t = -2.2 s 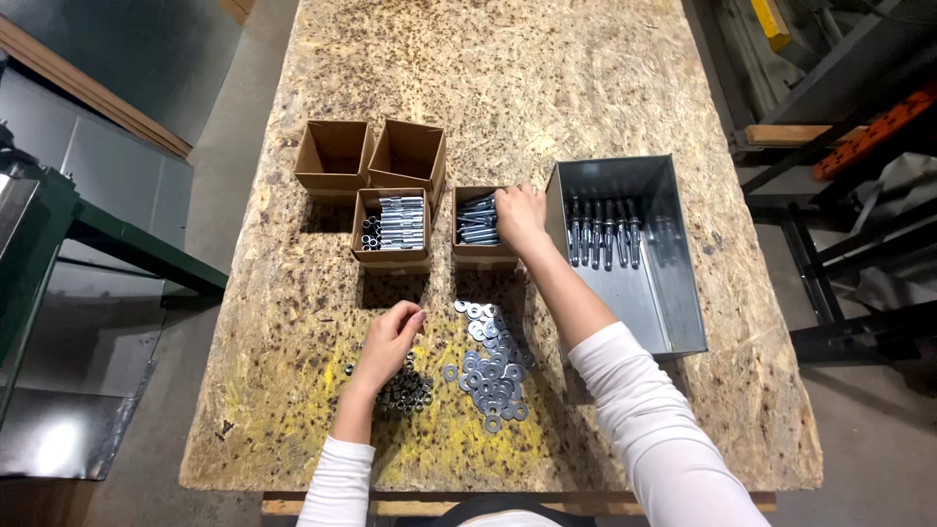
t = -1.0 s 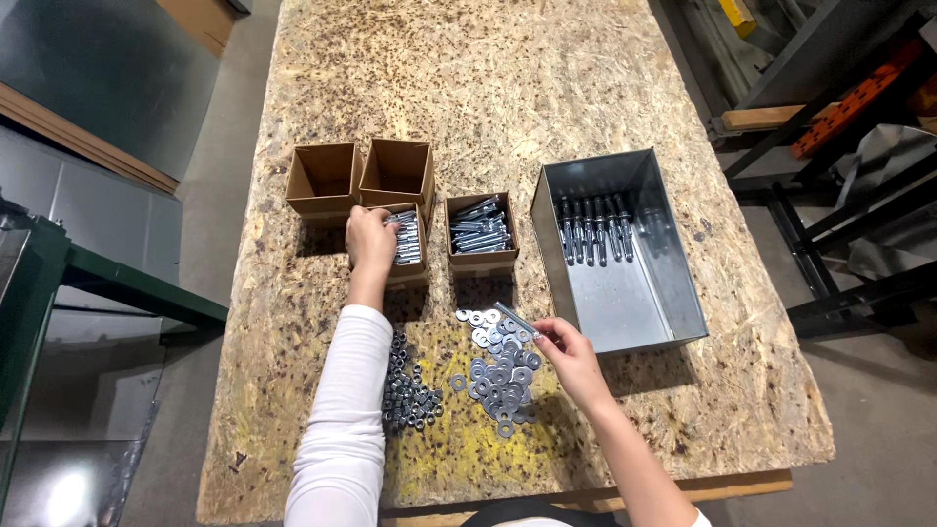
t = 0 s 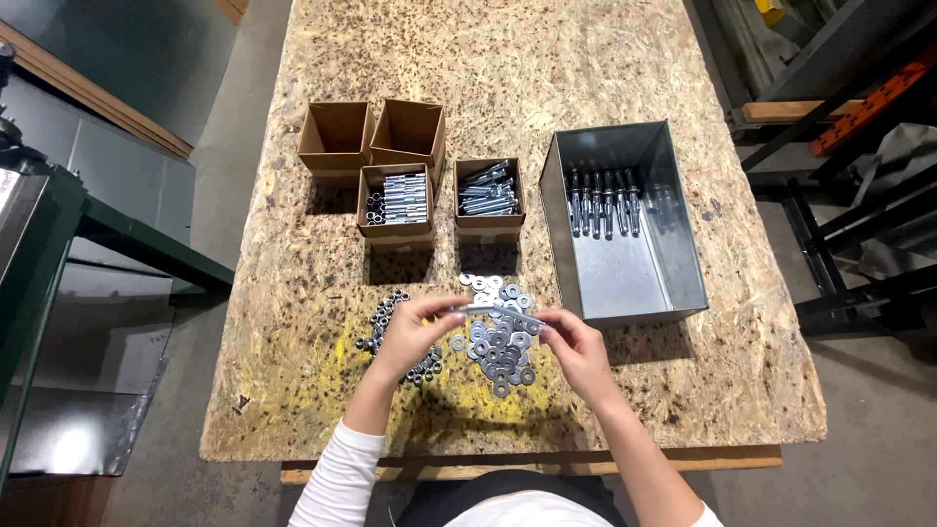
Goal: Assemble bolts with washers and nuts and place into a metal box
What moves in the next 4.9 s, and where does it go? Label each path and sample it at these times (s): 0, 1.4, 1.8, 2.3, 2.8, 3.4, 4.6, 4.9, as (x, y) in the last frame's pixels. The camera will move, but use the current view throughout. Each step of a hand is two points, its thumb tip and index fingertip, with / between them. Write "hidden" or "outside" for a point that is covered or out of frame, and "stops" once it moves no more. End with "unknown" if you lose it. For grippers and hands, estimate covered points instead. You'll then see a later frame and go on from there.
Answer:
steel bolt: (520, 318) (529, 327) (526, 330) (521, 336) (507, 333) (520, 326) (505, 334) (503, 338)
metal anchor sleeve: (480, 309) (532, 328) (528, 331) (524, 338) (510, 335) (521, 328) (509, 334) (506, 337)
flat steel washer: (457, 343) (461, 342) (459, 341) (472, 330) (490, 315) (511, 318) hidden hidden
left hand: (465, 321)/(471, 302) (469, 345)/(460, 331) (463, 345)/(457, 334) (461, 343)/(453, 340) (490, 326)/(495, 314) (439, 323)/(444, 315) (492, 338)/(490, 327) (487, 325)/(485, 343)
right hand: (542, 332)/(535, 319) (551, 335)/(540, 341) (546, 339)/(537, 345) (540, 346)/(529, 348) (523, 345)/(511, 348) (534, 337)/(522, 337) (526, 341)/(513, 338) (525, 344)/(514, 338)

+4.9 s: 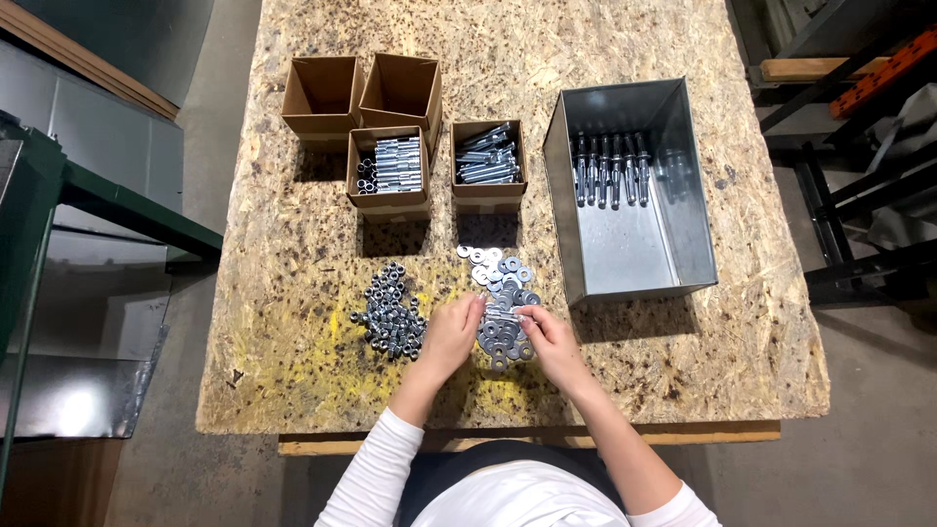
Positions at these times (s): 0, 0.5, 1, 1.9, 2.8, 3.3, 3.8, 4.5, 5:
steel bolt: (501, 315) (494, 311) (498, 304) (506, 309) (512, 321) (599, 248) (652, 182) (645, 182) (644, 186)
metal anchor sleeve: (504, 315) (497, 311) (501, 303) (509, 310) (515, 322) (597, 249) hidden hidden hidden
left hand: (484, 302)/(482, 319) (467, 290)/(478, 332) (467, 293)/(485, 299) (487, 306)/(495, 300) (496, 301)/(489, 319) (495, 293)/(503, 301) (486, 304)/(496, 311) (486, 309)/(492, 321) (478, 306)/(484, 312)
right hand: (523, 322)/(512, 315) (513, 320)/(507, 308) (515, 310)/(506, 306) (528, 311)/(514, 310) (527, 332)/(520, 336) (585, 254)/(585, 239) (644, 208)/(657, 203) (634, 207)/(657, 189) (577, 144)/(585, 122)

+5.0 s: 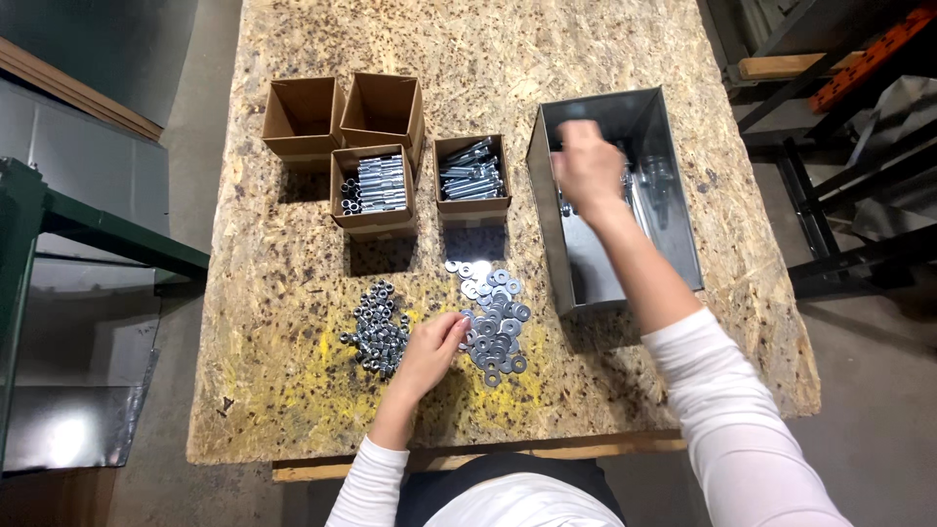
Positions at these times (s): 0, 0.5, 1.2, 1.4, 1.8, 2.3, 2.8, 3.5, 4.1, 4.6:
steel bolt: hidden hidden (491, 150) (508, 162) (530, 258) (486, 340) (496, 335) (511, 330) (494, 334) (491, 334)
metal anchor sleeve: hidden hidden hidden hidden (402, 210) (446, 296) (488, 327) (513, 333) (495, 337) (493, 336)
flat steel washer: hidden hidden hidden hidden hidden hidden hidden (467, 337) (480, 314) (482, 321)
left hand: (466, 324)/(473, 329) (424, 305)/(431, 306) (384, 196)/(380, 184) (384, 197)/(381, 187) (410, 212)/(397, 198) (448, 301)/(425, 280) (488, 329)/(477, 304) (475, 344)/(465, 333) (480, 322)/(478, 318) (410, 321)/(399, 310)
right hand: (558, 156)/(564, 135) (487, 145)/(486, 142) (521, 155)/(515, 149) (537, 174)/(524, 162) (539, 293)/(528, 272) (499, 370)/(492, 352) (510, 349)/(502, 331) (522, 343)/(513, 335) (506, 354)/(495, 344) (506, 350)/(497, 339)

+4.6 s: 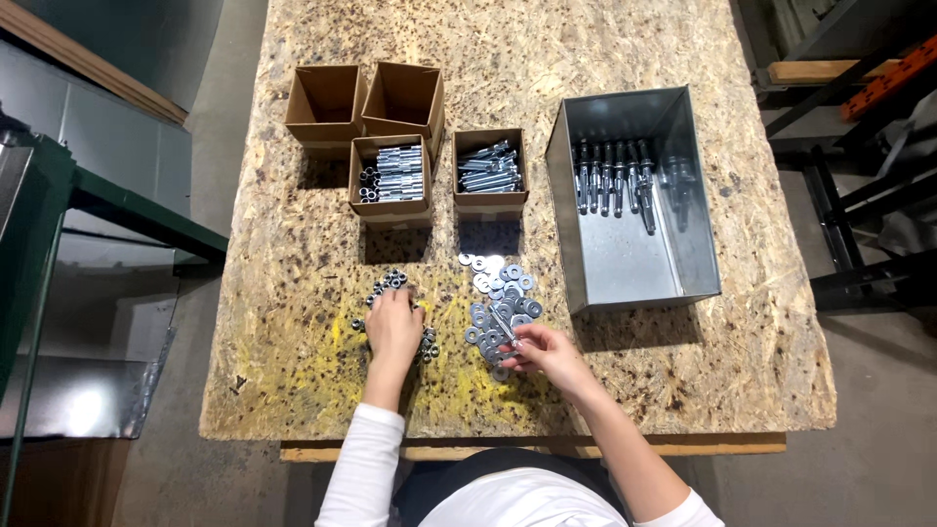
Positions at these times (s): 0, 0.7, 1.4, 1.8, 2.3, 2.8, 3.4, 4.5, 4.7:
steel bolt: (504, 328) (492, 325) (495, 321) (497, 311) (489, 312) stops
metal anchor sleeve: (505, 329) (495, 328) (498, 323) (499, 313) (492, 312) (492, 317) stops
steel hex nut: hidden (463, 294) (471, 306) (475, 302) (467, 309) (469, 314) stops
left hand: (423, 311)/(412, 300) (462, 301)/(465, 300) (470, 301)/(473, 322) (476, 301)/(471, 300) (461, 292)/(468, 317) (466, 286)/(465, 334) (474, 293)/(463, 334) (473, 291)/(487, 316) (466, 293)/(481, 328)
right hand: (517, 345)/(509, 333) (507, 342)/(500, 328) (514, 335)/(506, 319) (516, 327)/(506, 312) (511, 324)/(493, 310) (500, 326)/(494, 316) (501, 326)/(494, 319) (515, 323)/(500, 319) (510, 322)/(494, 319)

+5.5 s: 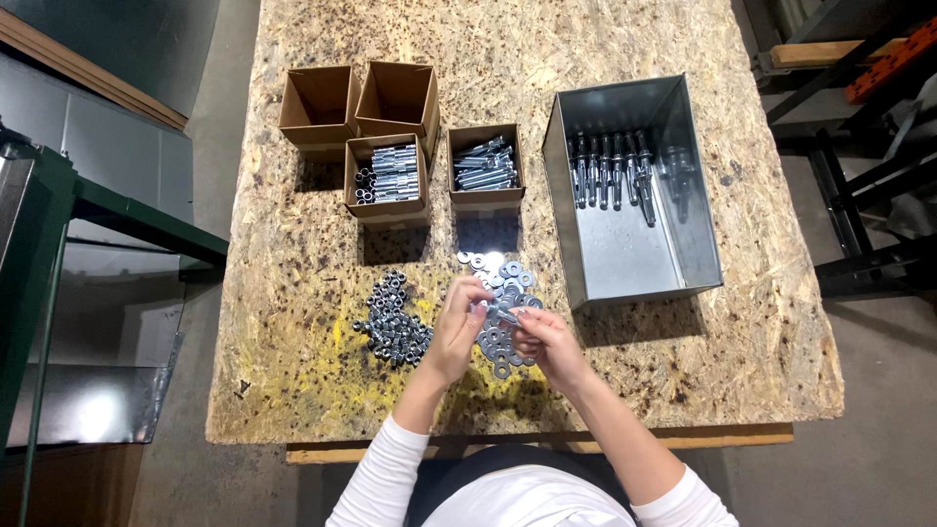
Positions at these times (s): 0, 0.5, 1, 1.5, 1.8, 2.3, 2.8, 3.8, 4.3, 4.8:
steel bolt: (504, 313) (502, 317) (492, 319) (505, 308) (508, 308) (506, 306) (509, 304) (576, 267) (648, 181) (645, 180)
metal anchor sleeve: (507, 315) (505, 317) (494, 319) (508, 308) (511, 309) (509, 307) (511, 306) (576, 270) (601, 245) (624, 222)
left hand: (478, 298)/(495, 300) (489, 305)/(483, 322) (479, 302)/(460, 330) (489, 307)/(494, 292) (493, 311)/(498, 306) (487, 303)/(494, 300) (491, 299)/(501, 294) (502, 308)/(511, 314) (496, 325)/(499, 336) (494, 334)/(493, 346)
right hand: (520, 317)/(504, 317) (520, 318)/(507, 313) (510, 322)/(498, 318) (526, 307)/(509, 302) (524, 312)/(508, 308) (524, 308)/(507, 304) (524, 308)/(509, 304) (578, 289)/(577, 278) (632, 211)/(641, 204) (629, 211)/(651, 197)

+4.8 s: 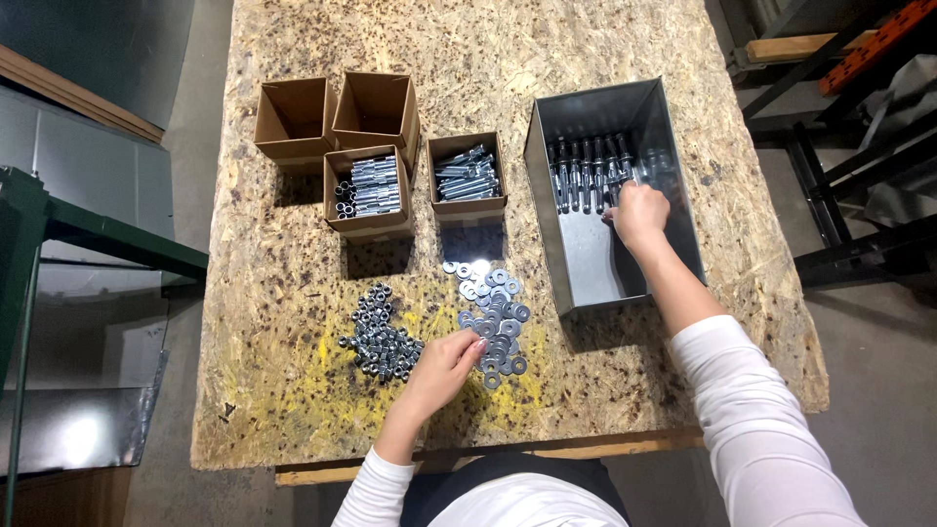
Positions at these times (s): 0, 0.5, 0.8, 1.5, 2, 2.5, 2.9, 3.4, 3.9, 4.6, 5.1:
metal anchor sleeve: (607, 228) (627, 207) stops
steel bolt: hidden hidden hidden hidden (514, 250) (523, 292) (503, 305) (499, 335) (494, 333) (511, 332) (512, 330)
metal anchor sleeve: hidden hidden hidden hidden hidden hidden (436, 239) (456, 303) (459, 314) (513, 333) (515, 331)
left hand: (481, 346)/(480, 359) (459, 322)/(465, 327) (446, 301)/(450, 302) (388, 253)/(395, 248) (377, 191)/(379, 181) (364, 188)/(370, 169) (434, 240)/(425, 226) (451, 300)/(440, 286) (458, 314)/(450, 295) (493, 337)/(485, 318) (481, 321)/(477, 322)
right hand: (612, 214)/(633, 199) (622, 154)/(628, 152) (482, 180)/(483, 170) (483, 164)/(489, 157) (544, 263)/(539, 258) (542, 317)/(529, 297) (527, 332)/(509, 322) (522, 351)/(508, 341) (520, 349)/(507, 338) (534, 337)/(520, 332) (535, 339)/(520, 334)

